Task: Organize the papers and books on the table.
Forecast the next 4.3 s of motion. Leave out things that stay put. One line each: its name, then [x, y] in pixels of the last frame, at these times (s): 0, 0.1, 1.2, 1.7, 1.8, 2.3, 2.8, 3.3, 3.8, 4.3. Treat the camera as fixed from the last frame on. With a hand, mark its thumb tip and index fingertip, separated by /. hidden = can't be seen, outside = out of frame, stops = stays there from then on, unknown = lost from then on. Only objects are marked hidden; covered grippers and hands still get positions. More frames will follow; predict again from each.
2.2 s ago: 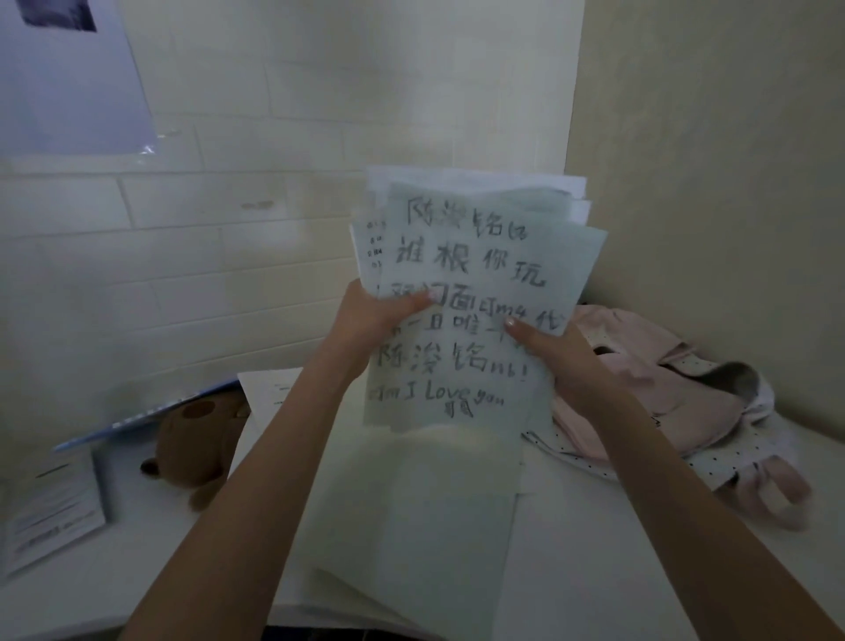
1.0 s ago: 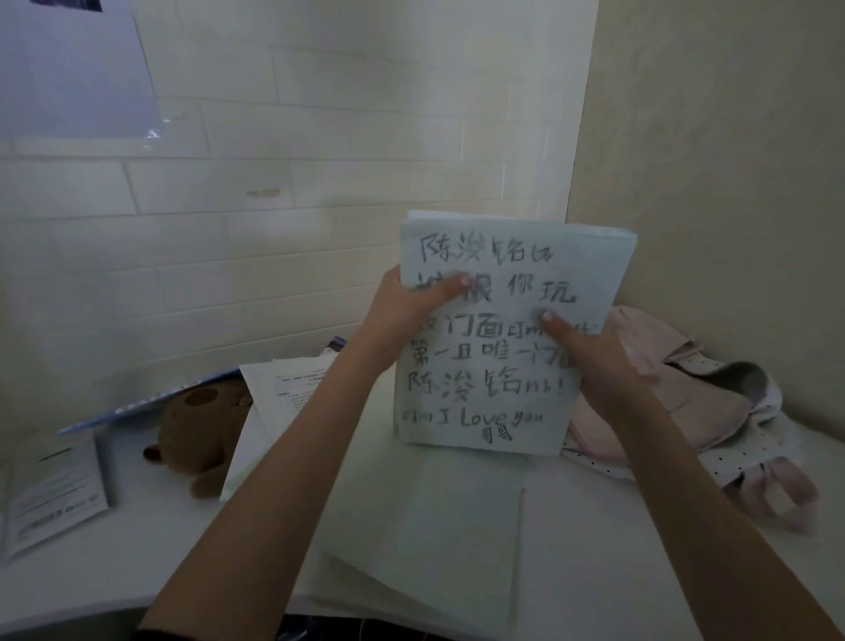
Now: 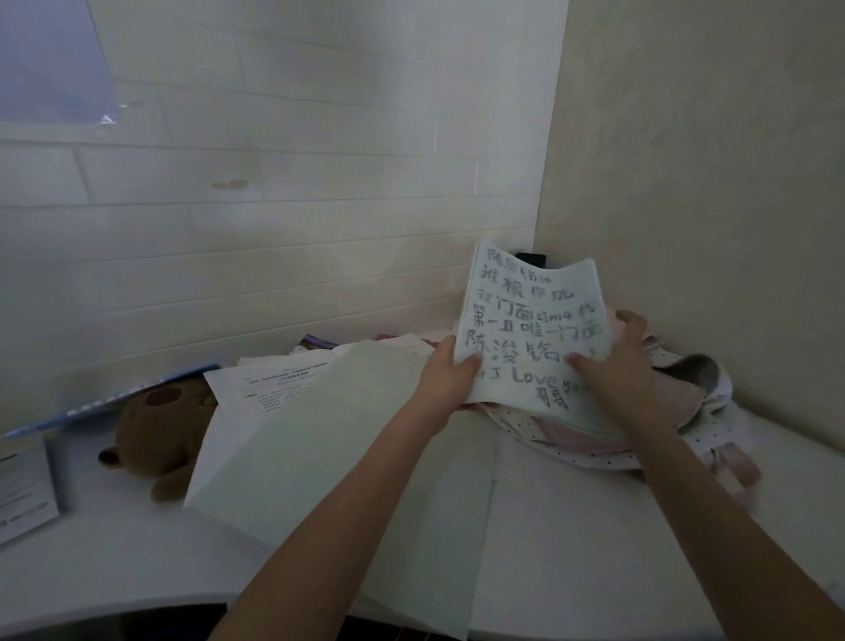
stack of papers with handwritten green top sheet: [535, 333] [551, 338] [581, 380] stops
blank pale green sheets: [350, 456] [350, 456] [359, 463] [368, 401] [417, 368] [395, 331] [340, 338] [386, 342] [394, 350] [408, 381]
left hand: [475, 350]/[473, 343] [509, 364]/[504, 359] [312, 391]/[291, 381] [264, 345]/[285, 346] [260, 337]/[292, 346] [385, 390]/[386, 380] [360, 395]/[354, 373] [336, 367]/[323, 358] [275, 386]/[276, 392] [293, 395]/[273, 383]
right hand: [572, 348]/[613, 312] [577, 363]/[596, 316] [412, 554]/[394, 444] [437, 439]/[431, 407] [457, 388]/[465, 367] [406, 402]/[397, 392] [356, 454]/[363, 384] [434, 426]/[407, 407] [468, 414]/[441, 400] [442, 420]/[422, 394]

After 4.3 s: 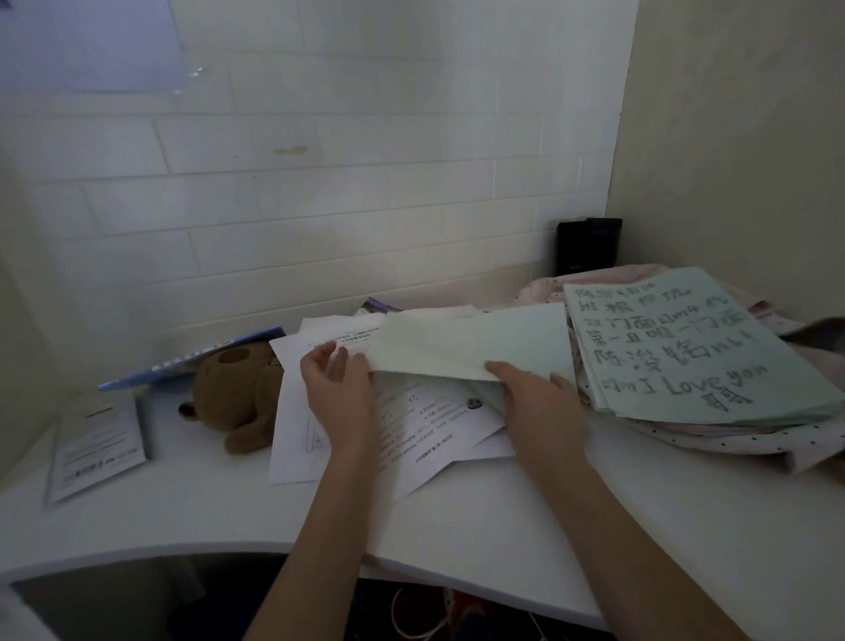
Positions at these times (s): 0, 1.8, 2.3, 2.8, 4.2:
blank pale green sheets: [473, 344] [486, 292] [489, 304] [492, 316] [486, 337]
white printed worksheet: [422, 423] [448, 345] [424, 327] [398, 309] [455, 441]
right hand: [511, 386]/[488, 358] [478, 369]/[465, 355] unknown

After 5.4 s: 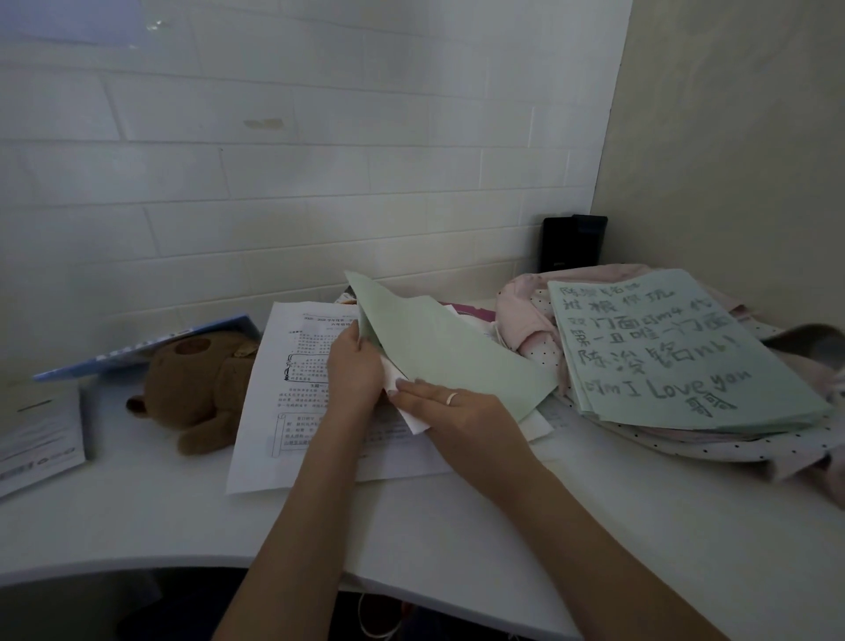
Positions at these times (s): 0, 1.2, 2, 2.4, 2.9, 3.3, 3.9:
blank pale green sheets: [446, 350] [417, 320] [461, 359] [480, 353] [536, 402] [468, 323] [434, 368]
white printed worksheet: [409, 407] [504, 400] [526, 428] [441, 374] [418, 381] [399, 387] [495, 354]
large folded printed exam paper: [310, 403] [310, 403] [346, 388] [343, 354] [429, 360] [374, 347] [361, 425]
left hand: [364, 336]/[384, 328] [372, 336]/[381, 333] [323, 357]/[308, 370] [244, 313]/[227, 323] [428, 368]/[392, 310] [378, 351]/[355, 334] [380, 329]/[373, 336]
right hand: [424, 413]/[392, 391] [413, 427]/[393, 354] [435, 390]/[421, 358] [482, 397]/[465, 330] [474, 377]/[465, 345] [445, 405]/[425, 349] [388, 421]/[392, 373]

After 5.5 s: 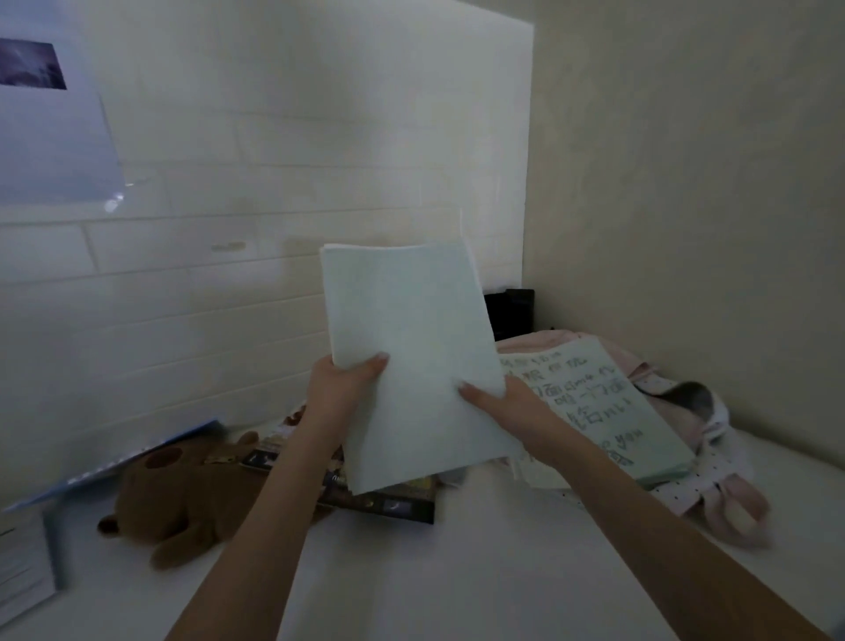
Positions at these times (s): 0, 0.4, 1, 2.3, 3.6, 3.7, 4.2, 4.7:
stack of papers with handwritten green top sheet: [601, 407] [601, 407] [601, 407] [506, 295] hidden hidden hidden hidden
large folded printed exam paper: hidden hidden [586, 376] [518, 493] [538, 579] [531, 580] [491, 548] [491, 548]
bird encyclopedia with woodpecker cover: [383, 500] [383, 500] [383, 500] [383, 500] [383, 500] [383, 500] [355, 449] [307, 438]
animal encyclopedia with dark-edged cover: [277, 443] [277, 443] [277, 443] [277, 443] [277, 443] [277, 443] [311, 415] [271, 418]

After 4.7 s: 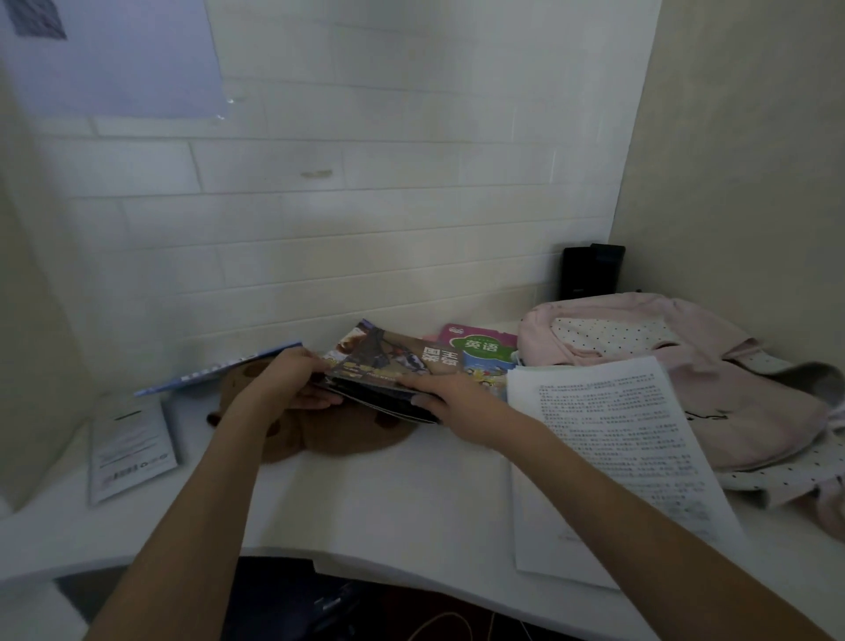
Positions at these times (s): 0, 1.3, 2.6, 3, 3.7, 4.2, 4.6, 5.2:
large folded printed exam paper: [614, 456] [614, 456] [614, 456] [614, 456] [566, 543] [667, 284] [651, 303] [670, 347]
bird encyclopedia with woodpecker cover: [403, 363] [406, 351] [503, 323] [656, 386] [608, 479] [589, 406] [609, 414] [653, 441]
animal encyclopedia with dark-edged cover: [350, 346] hidden hidden [560, 284] hidden hidden hidden hidden
left hand: [325, 363]/[329, 367] [383, 292]/[386, 270] [451, 307]/[461, 315] [551, 359]/[526, 366] [573, 440]/[567, 436] [530, 424]/[521, 397] [560, 375]/[545, 378] [508, 410]/[488, 393]
right hand: [413, 396]/[399, 373] [431, 301]/[444, 288] [541, 307]/[534, 291] [691, 346]/[679, 335] [632, 440]/[692, 425] [626, 440]/[606, 403] [640, 381]/[635, 372] [675, 416]/[694, 405]

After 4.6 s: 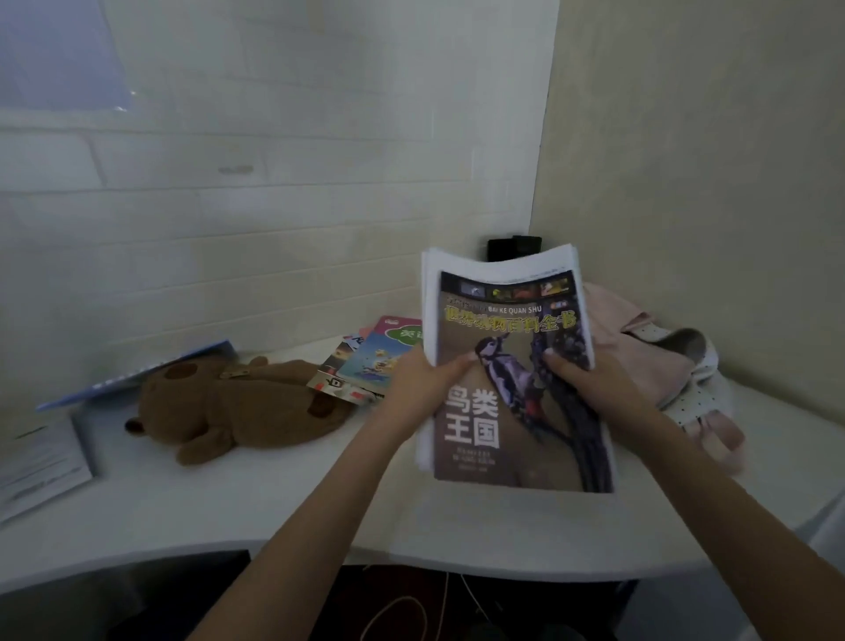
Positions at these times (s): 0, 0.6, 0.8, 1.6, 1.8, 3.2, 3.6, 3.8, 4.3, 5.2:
large folded printed exam paper: [502, 270] [556, 317] [554, 315] [502, 299] hidden hidden hidden hidden hidden hidden
bird encyclopedia with woodpecker cover: [515, 381] [562, 406] [559, 402] [457, 394] [492, 423] hidden hidden hidden hidden hidden
blue and magenta English textbook: [385, 352] [415, 347] [416, 339] [409, 318] [440, 375] [496, 455] [461, 509] [446, 482] stops
small pink storybook: hidden hidden [379, 346] [379, 346] [379, 346] [379, 346] [379, 346] [379, 346] [379, 346] [388, 298]
small illustrated booklets: [337, 373] [337, 373] [337, 373] [337, 373] [337, 373] [337, 373] [337, 373] [337, 373] [337, 373] [349, 304]
left hand: [475, 351]/[464, 356] [438, 391]/[421, 378] [396, 347]/[397, 335] [372, 310]/[373, 327] [475, 392]/[465, 398] [300, 324]/[397, 361] [354, 468]/[343, 483] [346, 457]/[325, 469] [356, 376]/[336, 389] [366, 364]/[352, 350]
right hand: [543, 351]/[541, 344] [580, 382]/[596, 372] [580, 380]/[589, 378] [496, 354]/[489, 370] [513, 328]/[473, 355] [502, 405]/[486, 402] [433, 459]/[430, 437] [415, 448]/[411, 409] [403, 390]/[402, 377] [398, 371]/[392, 345]

